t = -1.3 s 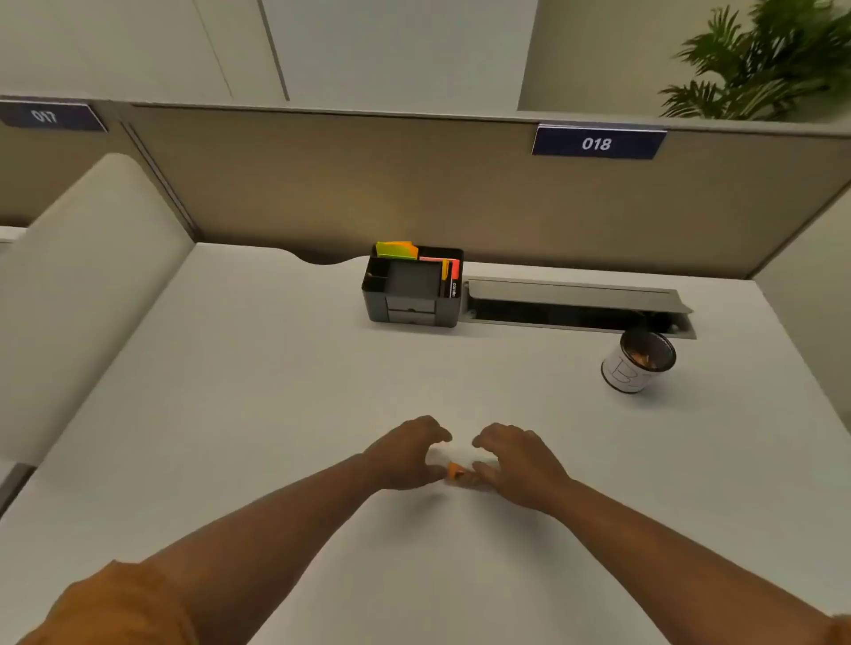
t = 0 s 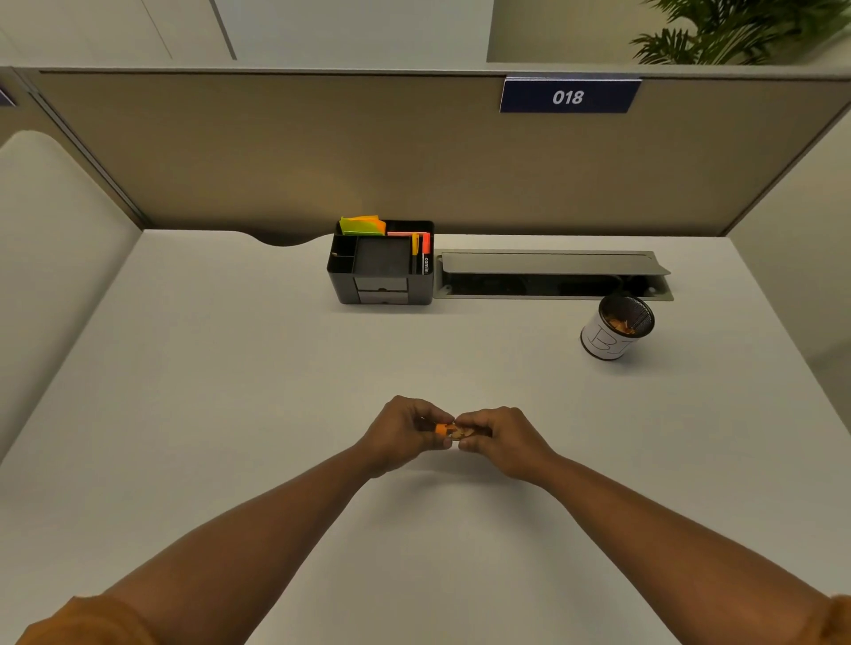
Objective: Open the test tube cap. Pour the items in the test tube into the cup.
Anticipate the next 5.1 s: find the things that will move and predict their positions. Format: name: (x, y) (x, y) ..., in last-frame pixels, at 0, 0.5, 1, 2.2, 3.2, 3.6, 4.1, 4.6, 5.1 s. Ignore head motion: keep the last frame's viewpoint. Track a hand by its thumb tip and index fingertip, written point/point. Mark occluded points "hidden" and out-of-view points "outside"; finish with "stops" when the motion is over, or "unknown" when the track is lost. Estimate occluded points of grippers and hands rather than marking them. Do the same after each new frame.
clear test tube: (464, 432) (467, 433) (472, 433) (510, 404) (652, 322) (646, 312) (650, 301) (651, 305) (583, 356)
left hand: (450, 445)/(452, 425) (454, 447)/(452, 427) (449, 447)/(446, 427) (440, 456)/(433, 423) (520, 402)/(521, 387) (518, 401)/(520, 384) (518, 402)/(518, 387) (517, 398)/(519, 382) (482, 404)/(468, 386)
right hand: (463, 446)/(454, 429) (464, 447)/(457, 431) (474, 446)/(469, 435) (509, 416)/(506, 399) (646, 323)/(651, 310) (635, 321)/(658, 304) (639, 309)/(654, 294) (645, 314)/(671, 294) (577, 364)/(586, 347)

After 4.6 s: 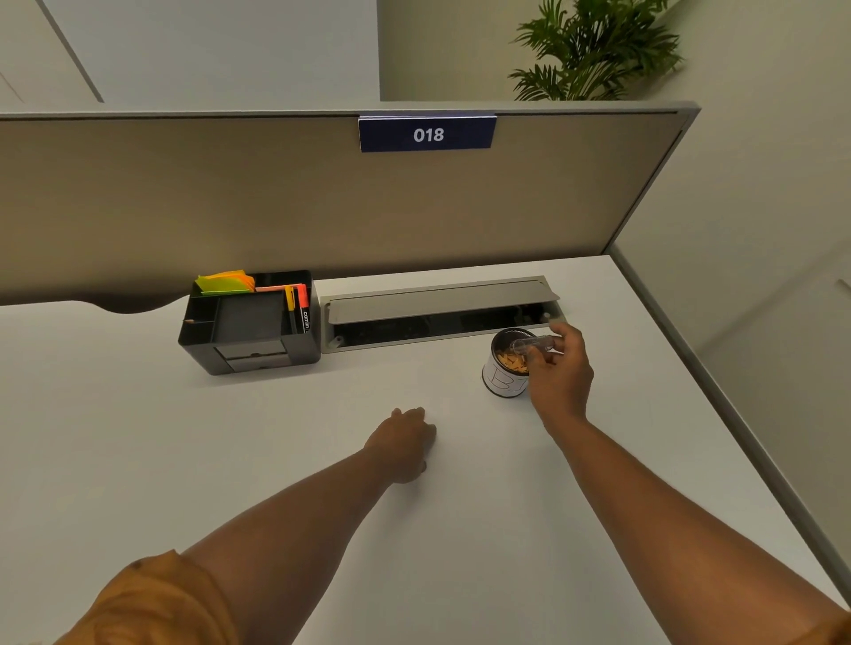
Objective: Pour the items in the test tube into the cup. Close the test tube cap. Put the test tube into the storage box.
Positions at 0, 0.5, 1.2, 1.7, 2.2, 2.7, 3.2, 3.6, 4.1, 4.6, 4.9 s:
clear test tube: (536, 343) (471, 411) (383, 523) (372, 549) (354, 547) (352, 546) (355, 538) (352, 534) (336, 463) (260, 337) (251, 324)
orange test tube cap: hidden (328, 529) (332, 547) (331, 550) (323, 546) (324, 548) (331, 541) (328, 530) (306, 465) (236, 337) (230, 324)
left hand: (420, 459)/(422, 438) (373, 481)/(360, 458) (330, 553)/(331, 544) (332, 568)/(344, 531) (316, 561)/(325, 533) (309, 548)/(322, 549) (318, 540)/(328, 540) (323, 537)/(325, 528) (285, 532)/(288, 503) (261, 473)/(271, 439) (254, 448)/(268, 417)
right hand: (533, 352)/(554, 328) (468, 420)/(475, 401) (386, 535)/(386, 519) (376, 559)/(376, 537) (367, 562)/(367, 540) (361, 565)/(359, 542) (365, 553)/(363, 531) (360, 550)/(358, 532) (344, 473)/(339, 458) (270, 343)/(266, 327) (262, 328)/(258, 312)

